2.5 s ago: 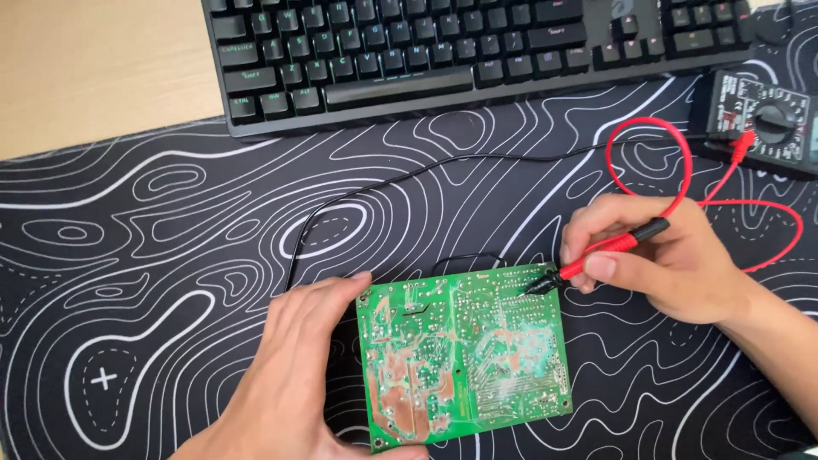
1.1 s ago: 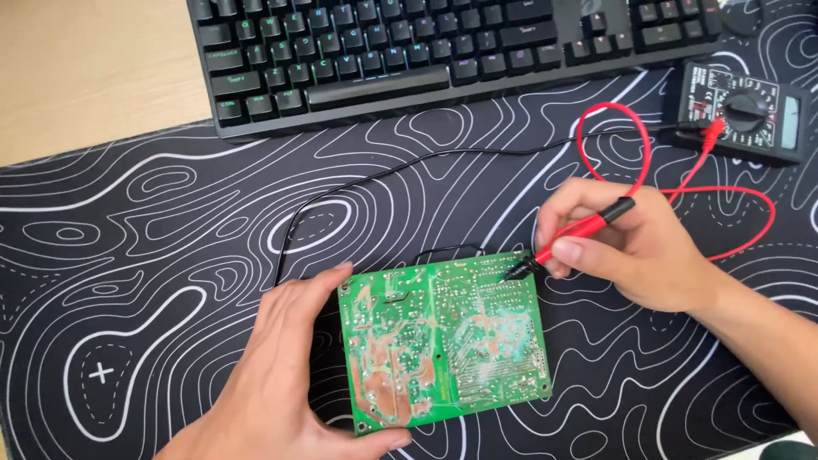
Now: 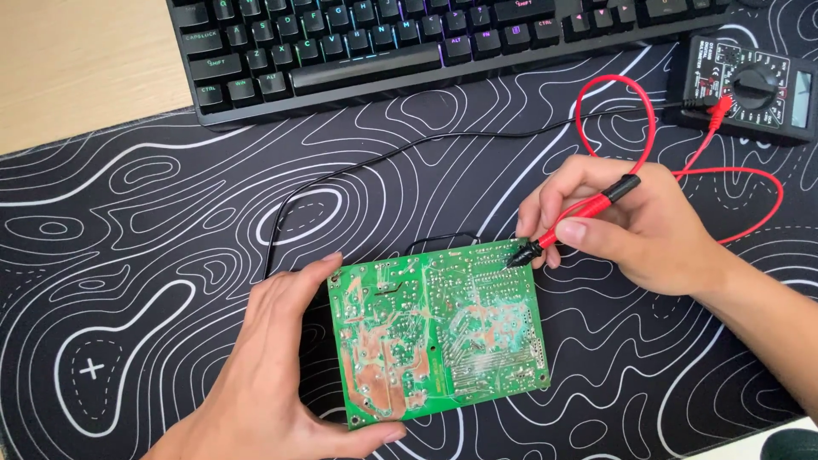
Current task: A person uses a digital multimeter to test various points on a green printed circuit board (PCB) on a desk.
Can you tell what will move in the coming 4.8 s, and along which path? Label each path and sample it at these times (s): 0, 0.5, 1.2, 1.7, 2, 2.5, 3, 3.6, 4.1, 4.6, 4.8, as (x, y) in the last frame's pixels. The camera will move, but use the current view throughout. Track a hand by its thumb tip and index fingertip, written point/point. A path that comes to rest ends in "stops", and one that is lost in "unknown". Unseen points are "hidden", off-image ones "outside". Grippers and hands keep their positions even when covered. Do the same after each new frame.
red multimeter test probe: (575, 220) (578, 217) (581, 217) (584, 215) (583, 217) (587, 214) (589, 211) (588, 216) (591, 212) stops
right hand: (558, 228)/(547, 228) (562, 227)/(550, 224) (564, 228)/(550, 226) (566, 224)/(553, 224) (566, 228)/(553, 227) (567, 223)/(558, 222) (571, 216)/(561, 219) (570, 226)/(557, 226) (571, 219)/(563, 222) (560, 245)/(553, 241) (559, 241)/(553, 231)

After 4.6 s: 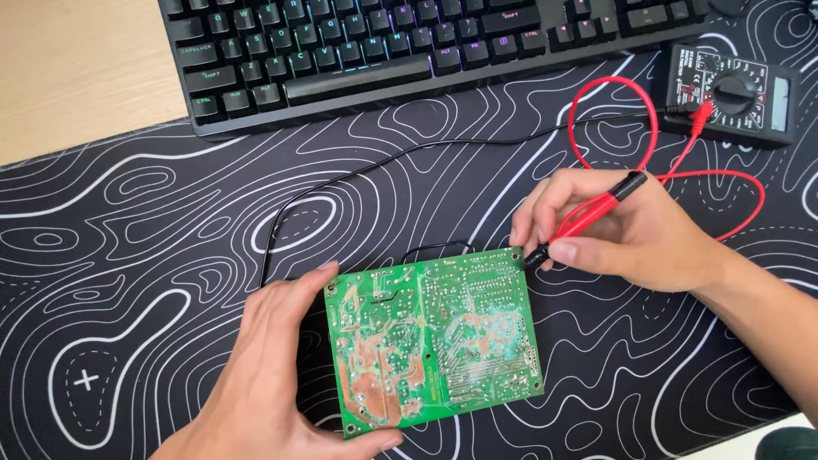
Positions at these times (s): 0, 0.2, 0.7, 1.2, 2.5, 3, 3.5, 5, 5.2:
right hand: (551, 250)/(544, 246) (549, 246)/(544, 237) (542, 247)/(535, 238) (543, 245)/(535, 238) (546, 242)/(538, 235) (547, 242)/(540, 237) (547, 242)/(537, 233) (560, 260)/(533, 248) (564, 268)/(539, 249)

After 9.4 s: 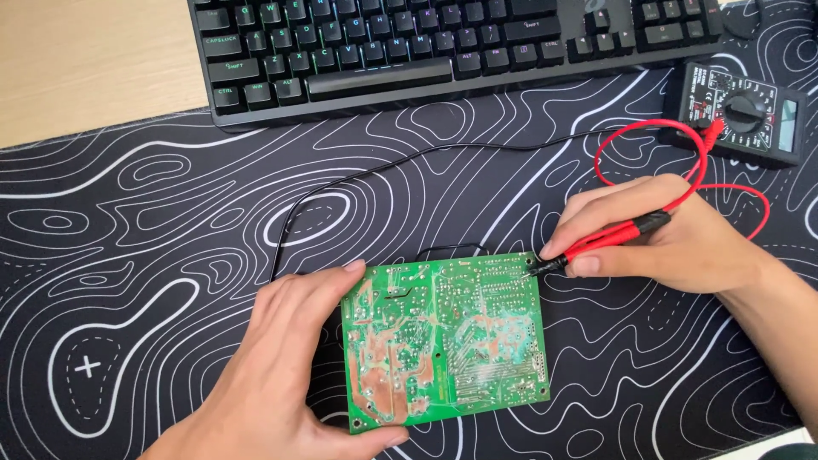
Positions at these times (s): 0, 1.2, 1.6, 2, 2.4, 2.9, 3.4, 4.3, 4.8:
red multimeter test probe: (601, 241) (602, 240) (602, 241) (603, 239) (602, 239) (603, 238) (606, 235) (609, 227) (611, 223)
right hand: (571, 271)/(547, 256) (573, 272)/(551, 255) (572, 273)/(552, 256) (571, 272)/(551, 255) (571, 273)/(552, 255) (571, 272)/(551, 254) (575, 268)/(557, 250) (580, 253)/(559, 241) (579, 250)/(559, 236)

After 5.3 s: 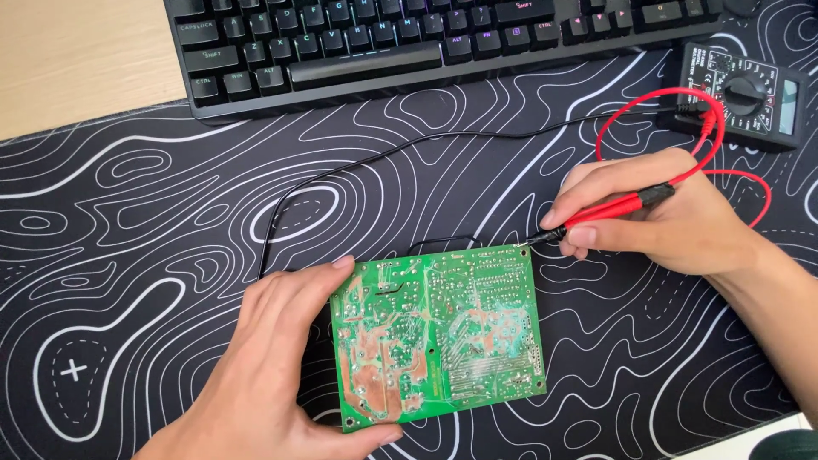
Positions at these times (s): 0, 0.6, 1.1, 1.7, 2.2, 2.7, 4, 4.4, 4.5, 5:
red multimeter test probe: (602, 213) (602, 209) (600, 226) (600, 224) (600, 226) (599, 226) (598, 226) (599, 227) (601, 229) (615, 248)
left hand: (398, 439)/(346, 264) (399, 440)/(349, 263) (399, 440)/(348, 263) (399, 440)/(348, 263) (397, 434)/(347, 264) (398, 436)/(347, 262) (389, 437)/(333, 249) stops
right hand: (570, 240)/(551, 226) (571, 237)/(550, 221) (567, 259)/(546, 241) (568, 251)/(548, 236) (563, 254)/(546, 239) (564, 252)/(546, 240) (563, 253)/(545, 239) (563, 252)/(545, 238) (562, 255)/(544, 239) (590, 246)/(596, 241)

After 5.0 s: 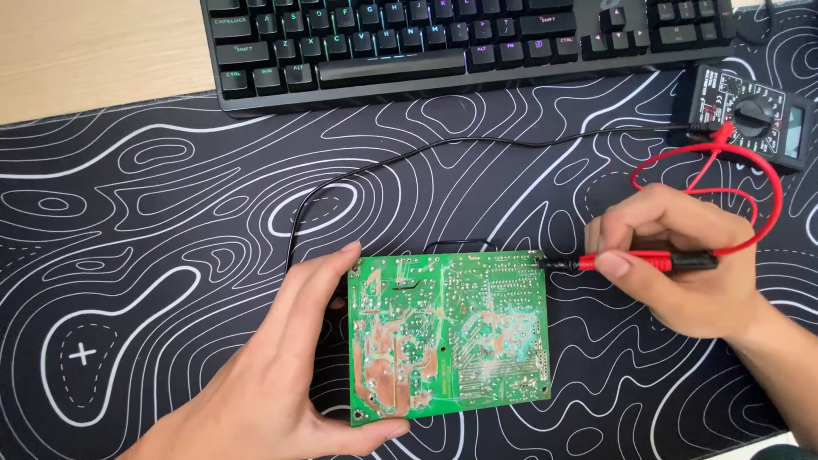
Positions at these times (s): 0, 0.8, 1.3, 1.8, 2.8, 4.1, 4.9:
red multimeter test probe: (626, 262) (615, 289) (603, 295) (589, 292) (588, 301) (598, 301) (603, 300)
right hand: (602, 258)/(607, 254) (611, 305)/(579, 280) (582, 308)/(572, 281) (576, 307)/(556, 282) (577, 308)/(551, 289) (585, 306)/(560, 291) (589, 303)/(564, 292)

